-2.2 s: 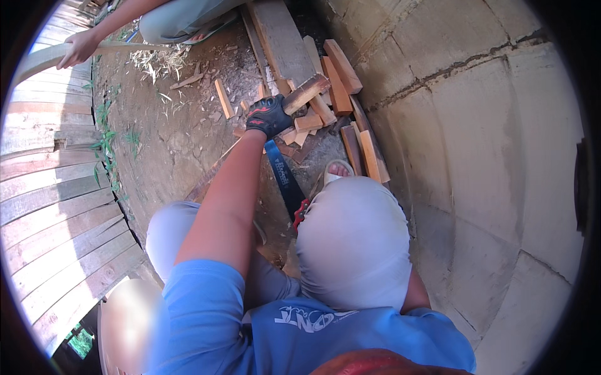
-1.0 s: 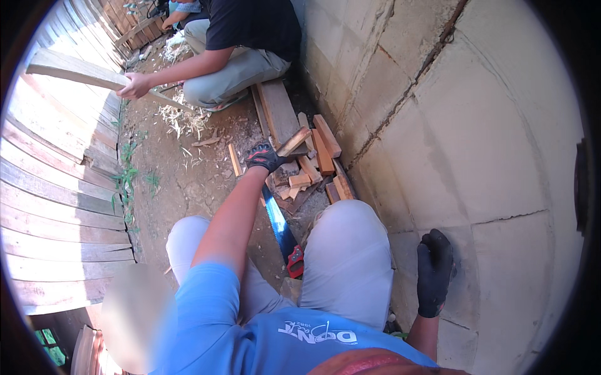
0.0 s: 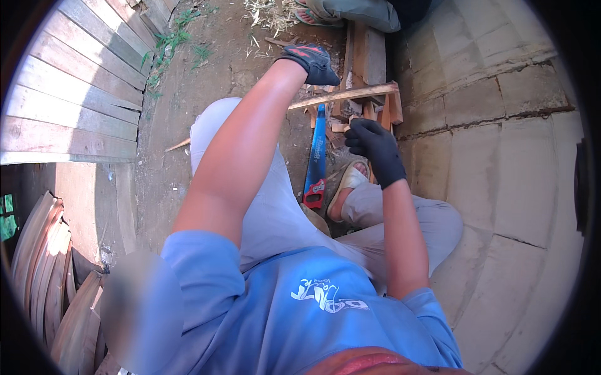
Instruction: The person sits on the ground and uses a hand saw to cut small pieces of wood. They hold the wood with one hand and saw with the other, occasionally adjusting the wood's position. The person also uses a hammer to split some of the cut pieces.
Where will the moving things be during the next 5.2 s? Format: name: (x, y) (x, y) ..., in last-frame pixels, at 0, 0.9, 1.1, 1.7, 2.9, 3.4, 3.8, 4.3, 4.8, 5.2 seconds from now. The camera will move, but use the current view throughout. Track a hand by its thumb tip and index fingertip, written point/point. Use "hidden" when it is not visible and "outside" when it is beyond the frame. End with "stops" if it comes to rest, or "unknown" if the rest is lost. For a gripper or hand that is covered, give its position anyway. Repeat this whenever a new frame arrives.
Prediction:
long wooden stick: (293, 106) (293, 106) (293, 106) (293, 106) (293, 106) (292, 104) (290, 98) (285, 97) (278, 102) (272, 105)
hand saw with red handle: (317, 161) (318, 162) (314, 162) (323, 158) (441, 98) (444, 97) (449, 96) (451, 96) (444, 93) (439, 92)
left hand: (338, 83)/(319, 72) (352, 90)/(334, 80) (346, 97)/(330, 88) (339, 90)/(324, 79) (341, 102)/(326, 88) (325, 115)/(312, 101) (316, 111)/(307, 94) (307, 103)/(304, 93) (302, 107)/(296, 96) (292, 110)/(289, 102)
right hand: (356, 125)/(352, 124) (310, 193)/(319, 190) (310, 188)/(320, 185) (324, 184)/(331, 180) (468, 113)/(466, 103) (457, 109)/(457, 102) (461, 105)/(460, 99) (460, 104)/(458, 98) (457, 104)/(455, 96) (453, 106)/(452, 97)

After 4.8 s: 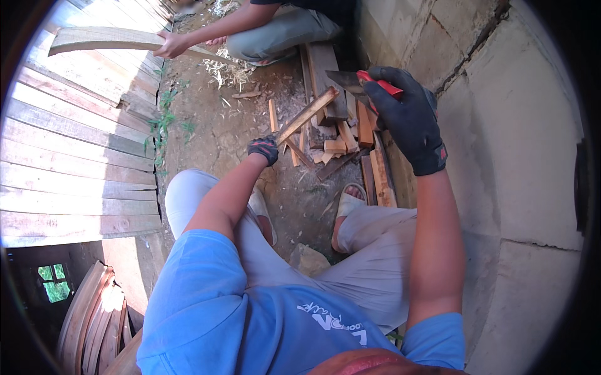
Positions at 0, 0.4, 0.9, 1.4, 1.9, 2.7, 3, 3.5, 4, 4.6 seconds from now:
long wooden stick: (268, 149) (264, 154) (269, 159) (270, 161) (276, 159) (283, 159) stops
hand saw with red handle: (355, 82) (348, 84) (341, 92) (333, 99) (317, 112) (295, 124) (294, 125) (294, 119) (304, 119) (307, 117)
left hand: (277, 151)/(270, 142) (268, 157)/(266, 150) (276, 163)/(270, 156) (273, 163)/(271, 157) (276, 163)/(275, 156) (281, 164)/(278, 156) (281, 164)/(280, 157) (282, 163)/(279, 155) stops
right hand: (371, 86)/(373, 77) (368, 91)/(370, 80) (360, 100)/(362, 86) (352, 107)/(353, 96) (344, 125)/(345, 107) (316, 152)/(314, 129) (317, 145)/(315, 127) (324, 141)/(323, 122) (332, 138)/(333, 121) (334, 139)/(331, 121)

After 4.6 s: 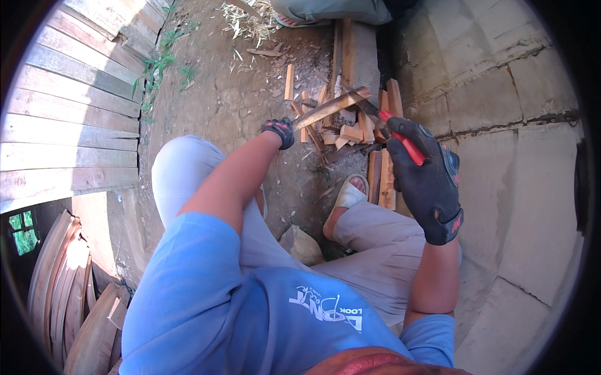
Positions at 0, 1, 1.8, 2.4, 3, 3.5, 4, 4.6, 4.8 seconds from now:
hand saw with red handle: (371, 111) (357, 104) (365, 109) (375, 113) (372, 114) (369, 116) (367, 114) (380, 122) (378, 120)
right hand: (395, 147)/(394, 125) (369, 131)/(368, 116) (387, 136)/(387, 119) (397, 151)/(397, 131) (392, 151)/(391, 129) (395, 154)/(394, 130) (397, 151)/(395, 129) (400, 164)/(401, 137) (401, 160)/(399, 136)

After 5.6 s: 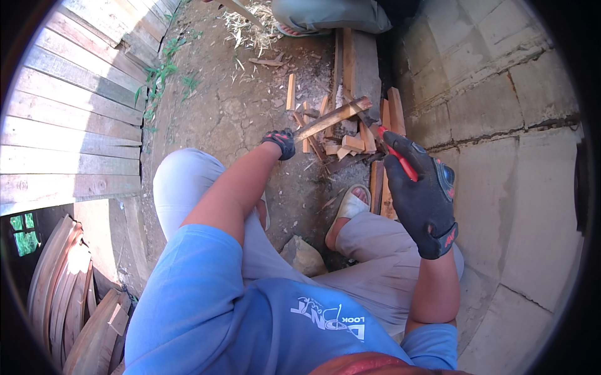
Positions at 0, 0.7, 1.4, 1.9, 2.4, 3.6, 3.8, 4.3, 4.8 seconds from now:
hand saw with red handle: (372, 125) (368, 124) (354, 109) (355, 109) (375, 123) (365, 124) (361, 118) (362, 113) (363, 122)
right hand: (392, 163)/(388, 141) (391, 161)/(388, 138) (365, 132)/(363, 115) (368, 132)/(367, 113) (390, 159)/(392, 136) (381, 157)/(378, 134) (376, 145)/(374, 124) (377, 141)/(377, 121) (386, 155)/(383, 129)

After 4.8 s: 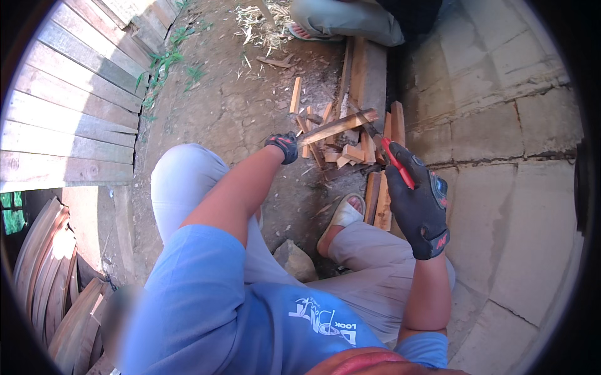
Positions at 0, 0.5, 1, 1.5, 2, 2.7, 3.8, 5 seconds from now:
hand saw with red handle: (376, 136) (370, 126) (366, 120) (368, 120) (376, 130) (378, 128) (367, 119) (375, 126)
left hand: (291, 150)/(288, 140) (301, 149)/(297, 139) (329, 139)/(323, 128) stops
right hand: (395, 171)/(395, 145) (388, 154)/(386, 133) (381, 150)/(380, 135) (383, 148)/(383, 132) (397, 164)/(399, 144) (383, 177)/(391, 143) (382, 143)/(384, 129) (396, 155)/(399, 138)

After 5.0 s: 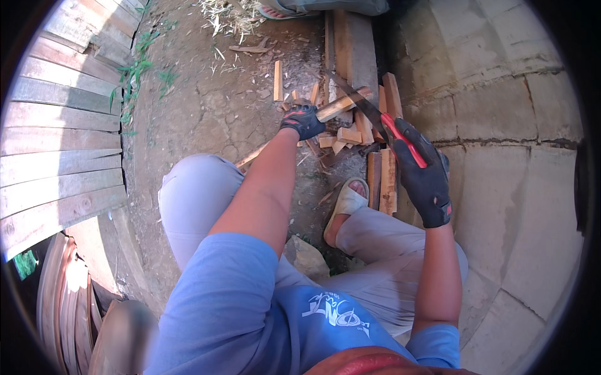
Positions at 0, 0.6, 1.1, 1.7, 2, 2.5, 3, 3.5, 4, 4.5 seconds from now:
long wooden stick: (271, 143) (271, 141) (270, 142) (269, 143) (266, 139) (266, 132) (271, 142) (277, 146) (283, 147) (281, 150)
hand saw with red handle: (371, 112) (378, 118) (377, 113) (373, 106) (376, 106) (374, 97) (387, 107) (365, 97) (336, 82) (335, 82)
left hand: (322, 125)/(314, 114) (321, 126)/(315, 114) (319, 125)/(312, 115) (319, 125)/(312, 116) (318, 125)/(310, 114) (337, 113)/(317, 98) (328, 114)/(320, 109) (337, 122)/(329, 113) (338, 119)/(336, 115) (337, 121)/(336, 116)
right hand: (399, 145)/(400, 124) (408, 154)/(408, 132) (408, 142)/(408, 123) (402, 129)/(400, 115) (399, 128)/(397, 113) (388, 119)/(384, 106) (415, 128)/(415, 111) (396, 126)/(398, 108) (353, 93)/(357, 81) (353, 92)/(357, 83)

